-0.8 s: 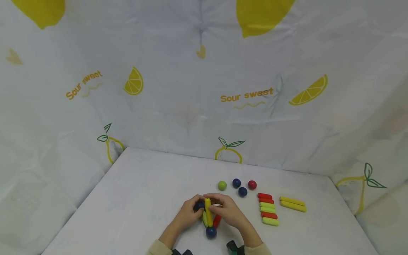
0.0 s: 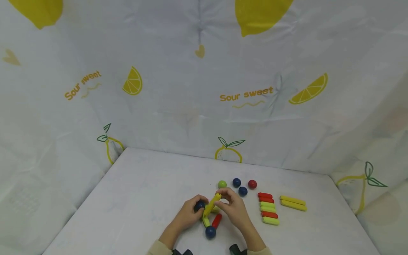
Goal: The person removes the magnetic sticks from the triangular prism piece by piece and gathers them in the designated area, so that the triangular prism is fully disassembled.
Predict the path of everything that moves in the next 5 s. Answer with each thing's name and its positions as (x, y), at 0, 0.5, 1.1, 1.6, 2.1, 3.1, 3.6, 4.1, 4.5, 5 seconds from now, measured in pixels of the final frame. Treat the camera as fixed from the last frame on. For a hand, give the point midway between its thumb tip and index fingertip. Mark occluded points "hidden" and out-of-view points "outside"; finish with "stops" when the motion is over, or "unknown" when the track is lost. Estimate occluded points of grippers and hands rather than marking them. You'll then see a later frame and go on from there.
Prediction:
long yellow magnetic stick: (212, 205) (244, 201) (291, 204) (295, 208) stops
right hand: (221, 198) (256, 197) (306, 203) (310, 208) (316, 212) (285, 195) (240, 199) (222, 204) (220, 206) (219, 210)

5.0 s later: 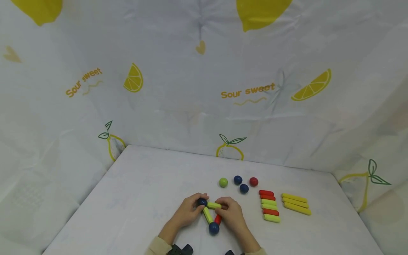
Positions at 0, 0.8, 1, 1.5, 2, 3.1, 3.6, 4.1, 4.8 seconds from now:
short lime green magnetic stick: (214, 205) (215, 205) (215, 203) (214, 202) (220, 196) (275, 220) (274, 223) stops
right hand: (220, 207) (219, 206) (219, 203) (221, 201) (227, 197) (283, 220) (283, 223) (285, 220) (251, 212)

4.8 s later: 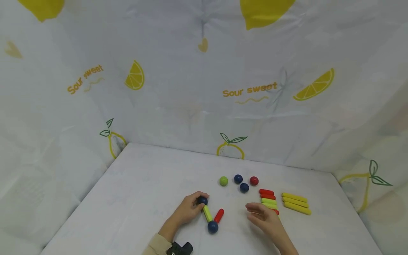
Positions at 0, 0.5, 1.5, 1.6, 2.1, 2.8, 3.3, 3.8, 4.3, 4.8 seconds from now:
short red magnetic stick: (219, 215) (219, 215) (221, 217) (221, 217) (226, 207) (264, 217) (278, 228) stops
dark blue magnetic ball: (212, 227) (212, 227) (212, 227) (212, 227) (216, 225) (224, 211) stops
short lime green magnetic stick: (208, 214) (208, 214) (208, 214) (208, 214) (209, 212) (213, 207) stops
right hand: (251, 211) (227, 210) (226, 216) (226, 215) (231, 207) (268, 217) (283, 228) (281, 229) (284, 227) (279, 215)

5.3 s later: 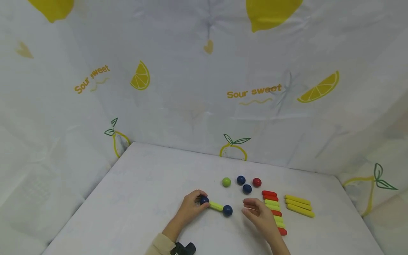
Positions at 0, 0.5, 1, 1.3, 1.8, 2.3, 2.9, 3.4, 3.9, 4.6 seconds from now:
dark blue magnetic ball: (228, 210) (228, 210) (228, 210) (228, 210) (230, 208) (235, 195) (233, 189) stops
left hand: (214, 201) (214, 201) (217, 206) (218, 208) (217, 207) (215, 206) (213, 206) (211, 205) (214, 205) (215, 206)
right hand: (248, 205) (231, 209) (231, 209) (230, 210) (234, 208) (240, 195) (239, 188) (237, 189) (228, 201) (224, 208)

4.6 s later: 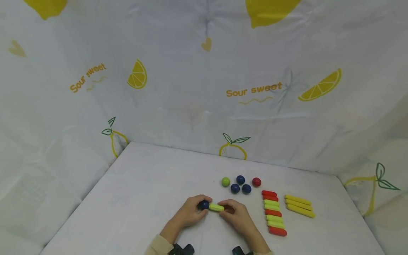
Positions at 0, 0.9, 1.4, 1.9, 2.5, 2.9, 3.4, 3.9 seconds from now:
short lime green magnetic stick: (217, 208) (242, 205) (277, 230) (281, 239) (279, 239) (276, 238) (276, 238) hidden
dark blue magnetic ball: (204, 205) (204, 204) (204, 204) (204, 204) (205, 204) (205, 203) (210, 199) hidden
right hand: (223, 209) (250, 206) (284, 232) (289, 243) (291, 240) (290, 230) (271, 221) unknown

